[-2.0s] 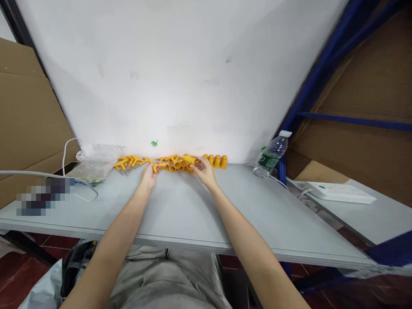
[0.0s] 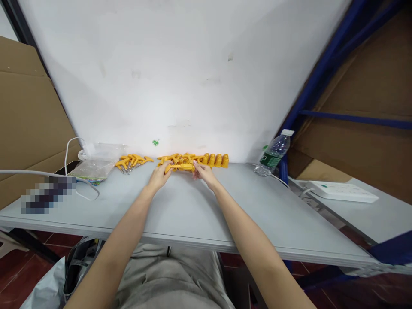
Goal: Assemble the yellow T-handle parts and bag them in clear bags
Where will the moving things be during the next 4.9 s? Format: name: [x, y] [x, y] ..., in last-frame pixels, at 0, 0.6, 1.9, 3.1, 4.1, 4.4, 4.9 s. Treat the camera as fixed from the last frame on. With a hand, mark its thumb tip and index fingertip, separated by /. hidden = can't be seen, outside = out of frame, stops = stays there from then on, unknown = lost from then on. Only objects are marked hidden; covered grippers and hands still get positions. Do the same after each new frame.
yellow T-handle corkscrew: [171, 167] [171, 168] [171, 167] [171, 168] [171, 167] [178, 147] hidden
yellow plastic sleeve: [187, 167] [189, 168] [187, 166] [186, 167] [184, 165] [190, 153] hidden
left hand: [172, 171]/[174, 165] [172, 171]/[173, 166] [174, 171]/[173, 166] [174, 170]/[173, 166] [175, 169]/[171, 159] [163, 161]/[156, 152] [160, 161]/[156, 154]
right hand: [192, 160]/[193, 172] [193, 158]/[192, 172] [189, 167]/[188, 163] [189, 158]/[193, 170] [189, 160]/[191, 163] [187, 154]/[190, 151] [174, 165]/[168, 161]

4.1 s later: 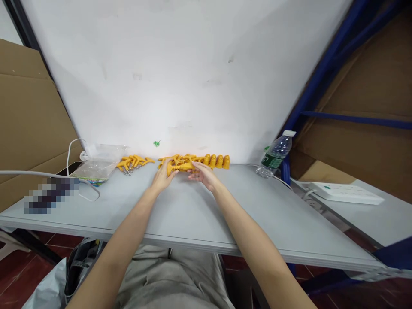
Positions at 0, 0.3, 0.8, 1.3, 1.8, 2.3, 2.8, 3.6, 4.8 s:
yellow T-handle corkscrew: [172, 168] [179, 148] hidden hidden hidden hidden hidden hidden hidden
yellow plastic sleeve: [185, 167] [192, 154] hidden hidden hidden hidden hidden hidden hidden
yellow T-handle corkscrew: [148, 160] [148, 160] [148, 160] [148, 160] [148, 160] [148, 160] [148, 160] [148, 160] [148, 171]
yellow plastic sleeve: hidden hidden hidden hidden hidden [220, 163] [218, 169] [214, 173] [213, 172]
left hand: [176, 170]/[172, 160] [164, 162]/[157, 153] [161, 162]/[157, 155] [163, 163]/[160, 156] [164, 164]/[161, 157] [164, 164]/[162, 157] [168, 168]/[169, 163] [159, 171]/[158, 165] [149, 162]/[149, 162]
right hand: [191, 161]/[192, 165] [188, 155]/[191, 152] [175, 166]/[169, 162] [194, 156]/[195, 147] [209, 164]/[205, 162] [222, 164]/[218, 161] [217, 171]/[219, 167] [211, 175]/[214, 175] [211, 175]/[214, 174]

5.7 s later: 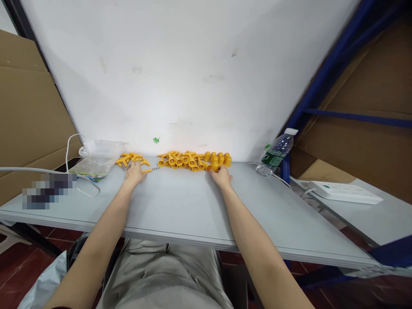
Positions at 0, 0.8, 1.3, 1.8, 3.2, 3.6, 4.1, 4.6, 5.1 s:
yellow T-handle corkscrew: [145, 172] [151, 172] [157, 165] [160, 165] [170, 166] stops
yellow plastic sleeve: [215, 167] [189, 167] [183, 167] [183, 165] [184, 166] stops
left hand: [145, 172]/[142, 165] [147, 175]/[148, 170] [155, 167]/[156, 164] [159, 168]/[160, 163] [169, 168]/[172, 163] stops
right hand: [211, 170]/[215, 168] [189, 170]/[190, 162] [184, 169]/[186, 162] [184, 167]/[185, 160] [189, 163]/[188, 167] [192, 161]/[188, 161] [189, 164]/[187, 159] [189, 161]/[191, 167] [189, 161]/[190, 166]

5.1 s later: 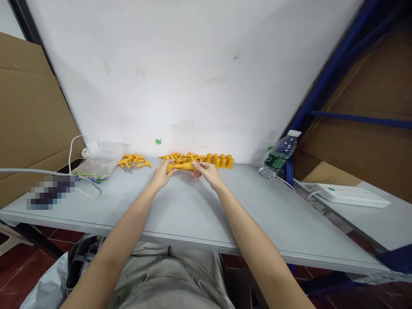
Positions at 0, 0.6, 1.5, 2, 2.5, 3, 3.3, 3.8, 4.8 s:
yellow T-handle corkscrew: [173, 167] [173, 167] [176, 163] [167, 145] [165, 154] hidden hidden hidden hidden
yellow plastic sleeve: [189, 167] [191, 168] [192, 161] [174, 152] hidden hidden hidden hidden hidden
yellow T-handle corkscrew: [145, 164] [145, 164] [145, 164] [145, 164] [145, 164] [146, 162] [146, 164] [150, 163] [159, 159]
yellow plastic sleeve: hidden hidden hidden hidden hidden hidden [221, 163] [222, 164] [198, 162]
left hand: [174, 169]/[174, 165] [174, 168]/[174, 164] [175, 167]/[170, 156] [138, 162]/[133, 160] [135, 163]/[132, 162] [145, 163]/[144, 159] [165, 169]/[163, 162] [153, 159]/[154, 154] [159, 157]/[158, 158]
right hand: [191, 162]/[192, 168] [192, 158]/[194, 168] [190, 152]/[193, 158] [169, 152]/[171, 148] [165, 165]/[164, 158] [204, 151]/[204, 149] [217, 166]/[213, 165] [219, 168]/[220, 163] [194, 162]/[197, 157]

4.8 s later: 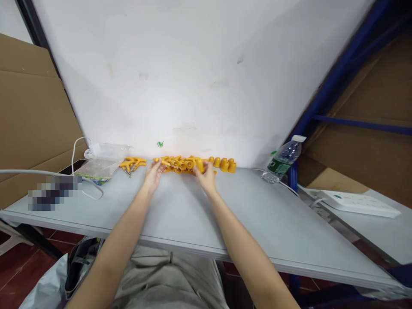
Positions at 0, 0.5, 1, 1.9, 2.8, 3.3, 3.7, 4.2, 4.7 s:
yellow T-handle corkscrew: [161, 162] [161, 166] [169, 166] [171, 170] [172, 170] [172, 170] [172, 170] [172, 171] [195, 151]
yellow plastic sleeve: [200, 166] [186, 176] [187, 174] [187, 170] [187, 169] [187, 169] [186, 169] [189, 170] [208, 160]
left hand: [160, 160]/[160, 160] [167, 167]/[167, 165] [169, 172]/[167, 158] [171, 174]/[173, 166] [172, 172]/[173, 167] [172, 172]/[173, 167] [172, 172]/[173, 167] [175, 173]/[175, 166] [173, 171]/[171, 160]
right hand: [196, 165]/[198, 160] [186, 179]/[181, 170] [186, 177]/[182, 167] [191, 168]/[190, 170] [189, 172]/[188, 163] [189, 171]/[188, 163] [190, 167]/[189, 170] [190, 162]/[188, 170] [204, 159]/[207, 157]

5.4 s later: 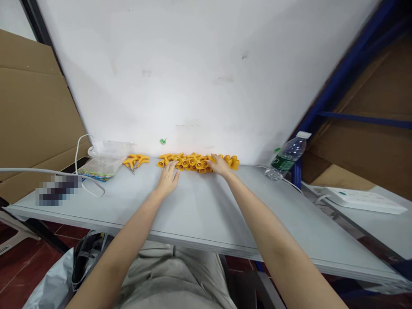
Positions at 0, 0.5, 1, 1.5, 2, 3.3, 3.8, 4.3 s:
yellow plastic sleeve: [235, 164] [235, 164] [235, 165] [232, 161] [240, 172] [221, 173] stops
yellow T-handle corkscrew: hidden hidden hidden hidden [136, 158] [141, 158] [161, 177] [170, 182]
left hand: [178, 171]/[179, 161] [179, 173]/[182, 167] [179, 173]/[182, 167] [184, 176]/[187, 170] [183, 180]/[187, 175] [143, 156]/[145, 155] [162, 164]/[161, 170] [172, 178]/[165, 177]

